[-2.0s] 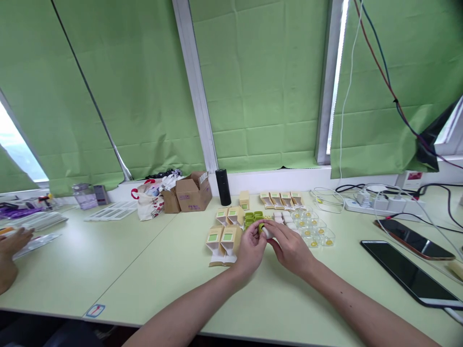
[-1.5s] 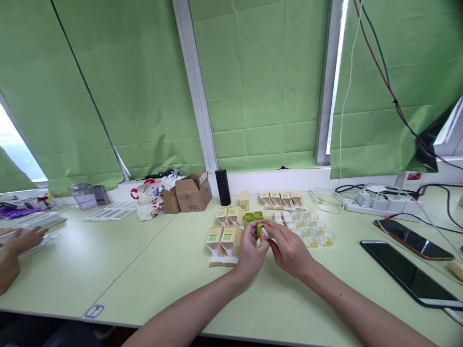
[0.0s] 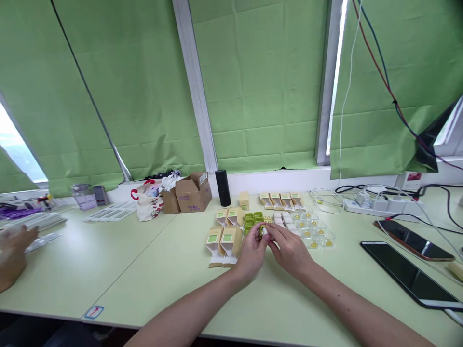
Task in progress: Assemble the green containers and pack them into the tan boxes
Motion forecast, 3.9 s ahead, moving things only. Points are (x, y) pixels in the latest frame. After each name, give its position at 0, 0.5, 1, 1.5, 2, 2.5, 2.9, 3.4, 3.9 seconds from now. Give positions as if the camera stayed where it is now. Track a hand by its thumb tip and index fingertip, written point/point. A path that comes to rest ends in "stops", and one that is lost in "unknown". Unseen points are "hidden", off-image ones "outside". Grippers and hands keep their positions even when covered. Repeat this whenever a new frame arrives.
green lid with ring handle: (261, 230) (261, 230) (262, 228) (265, 227) (265, 229) (265, 232) (262, 225) (256, 222) (254, 221)
small white insert: (265, 232) (265, 231) (267, 231) hidden hidden hidden hidden (260, 223) (259, 222)
clear container with yellow mark: (313, 243) (313, 243) (313, 243) (313, 243) (313, 243) (313, 243) (310, 243) (307, 244) (281, 249)
left hand: (271, 232)/(268, 223) (271, 231)/(268, 221) (269, 232)/(263, 217) (257, 229)/(258, 218) (258, 235)/(269, 222) (261, 236)/(268, 223) (263, 232)/(260, 219) (258, 221)/(258, 223) (256, 220)/(258, 223)
right hand: (271, 236)/(263, 227) (271, 236)/(263, 224) (271, 236)/(266, 224) (273, 224)/(274, 219) (272, 224)/(271, 223) (273, 225)/(269, 232) (279, 222)/(276, 225) (317, 241)/(310, 238) (287, 253)/(285, 258)

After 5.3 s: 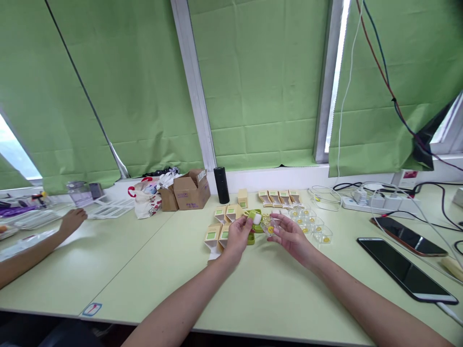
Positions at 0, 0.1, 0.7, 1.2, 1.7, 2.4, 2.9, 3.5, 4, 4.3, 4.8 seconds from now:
green lid with ring handle: (253, 218) (254, 219) (257, 220) (259, 221) (261, 223) (262, 225) (263, 224) (266, 225) (266, 222) (271, 221) (266, 223)
left hand: (255, 217)/(257, 219) (256, 218)/(257, 220) (261, 222)/(261, 227) (263, 224)/(262, 226) (264, 226)/(264, 224) (264, 228)/(262, 221) (264, 227)/(260, 219) (268, 234)/(262, 222) (266, 233)/(260, 217) (267, 234)/(264, 220) (265, 231)/(260, 218)
right hand: (274, 229)/(272, 216) (272, 231)/(271, 218) (270, 229)/(269, 217) (271, 229)/(269, 218) (267, 236)/(267, 220) (265, 239)/(266, 221) (265, 238)/(267, 220) (267, 231)/(268, 221) (276, 223)/(269, 215) (279, 222)/(272, 215) (277, 226)/(273, 213)

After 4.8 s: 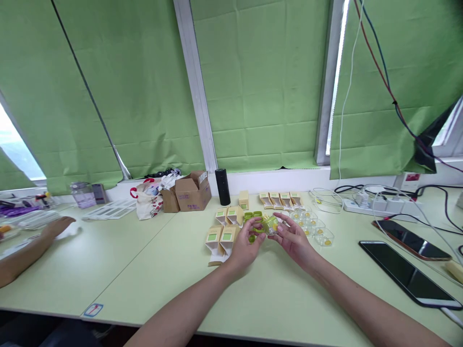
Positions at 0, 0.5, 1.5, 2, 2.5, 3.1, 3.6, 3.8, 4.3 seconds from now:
green lid with ring handle: (268, 225) (265, 228) (269, 242) (271, 244) stops
clear container with yellow mark: (273, 227) (271, 228) (270, 251) stops
tan box with green label: (265, 200) (265, 200) (265, 200) (265, 200) (265, 200) (265, 200) (267, 196) (265, 195) (261, 187)
left hand: (266, 233)/(261, 220) (272, 238)/(263, 219) (272, 253)/(271, 239) (274, 256)/(274, 240) (261, 229)/(264, 223) (267, 217)/(270, 212) (273, 214)/(271, 209) (270, 209)/(268, 203) (253, 212)/(261, 197)
right hand: (278, 227)/(274, 215) (271, 238)/(274, 214) (282, 223)/(283, 216) (281, 223)/(283, 217) (283, 223)/(284, 217) (282, 222)/(283, 220) (281, 221)/(282, 220) (281, 221)/(281, 220) (282, 217)/(282, 215)

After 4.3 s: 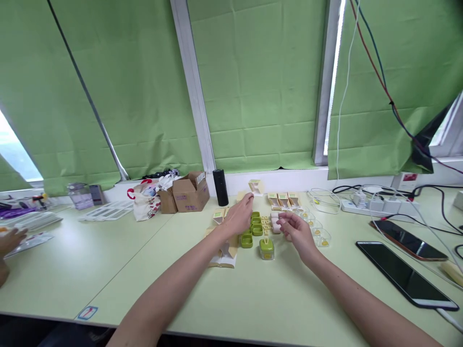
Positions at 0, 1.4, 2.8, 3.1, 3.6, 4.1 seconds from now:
tan box with green label: (255, 188) (268, 222) (252, 218) (253, 224) (254, 225) (257, 221)
left hand: (249, 213)/(257, 198) (256, 226)/(261, 211) (251, 221)/(243, 208) (251, 220)/(245, 214) (252, 220)/(247, 218) (258, 234)/(256, 216)
right hand: (277, 218)/(278, 217) (277, 228)/(276, 206) (274, 229)/(271, 215) (273, 232)/(268, 218) (271, 234)/(262, 222) (271, 230)/(266, 216)

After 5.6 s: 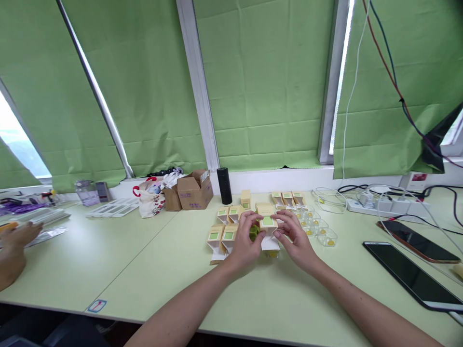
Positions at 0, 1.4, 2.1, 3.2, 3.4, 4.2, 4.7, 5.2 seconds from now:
tan box with green label: (267, 221) (267, 218) (265, 220) (266, 219) (265, 219) (265, 218) (262, 213) (260, 214)
left hand: (264, 232)/(265, 220) (269, 236)/(264, 215) (264, 231)/(260, 218) (268, 235)/(261, 219) (267, 233)/(261, 219) (266, 230)/(261, 220) (265, 231)/(260, 215) (261, 223)/(259, 212)

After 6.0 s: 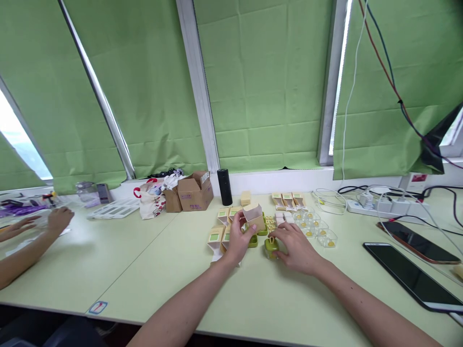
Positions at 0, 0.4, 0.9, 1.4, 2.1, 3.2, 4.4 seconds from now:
green lid with ring handle: (271, 244) (284, 237) (285, 237) (286, 237) (285, 237) (287, 212) (273, 232)
clear container with yellow mark: (273, 254) (286, 246) (286, 247) (287, 247) (287, 247) (283, 221) (272, 241)
tan box with green label: (255, 219) (270, 238) (271, 245) (273, 244) (272, 245) (272, 246) (272, 249)
left hand: (258, 224)/(249, 212) (269, 245)/(264, 226) (267, 241)/(264, 224) (264, 231)/(268, 230) (260, 236)/(263, 224) (259, 237)/(264, 223) (257, 238)/(265, 223)
right hand: (276, 252)/(269, 241) (288, 244)/(286, 238) (289, 243)/(287, 239) (288, 243)/(286, 238) (290, 243)/(286, 238) (286, 219)/(285, 208) (278, 238)/(273, 229)

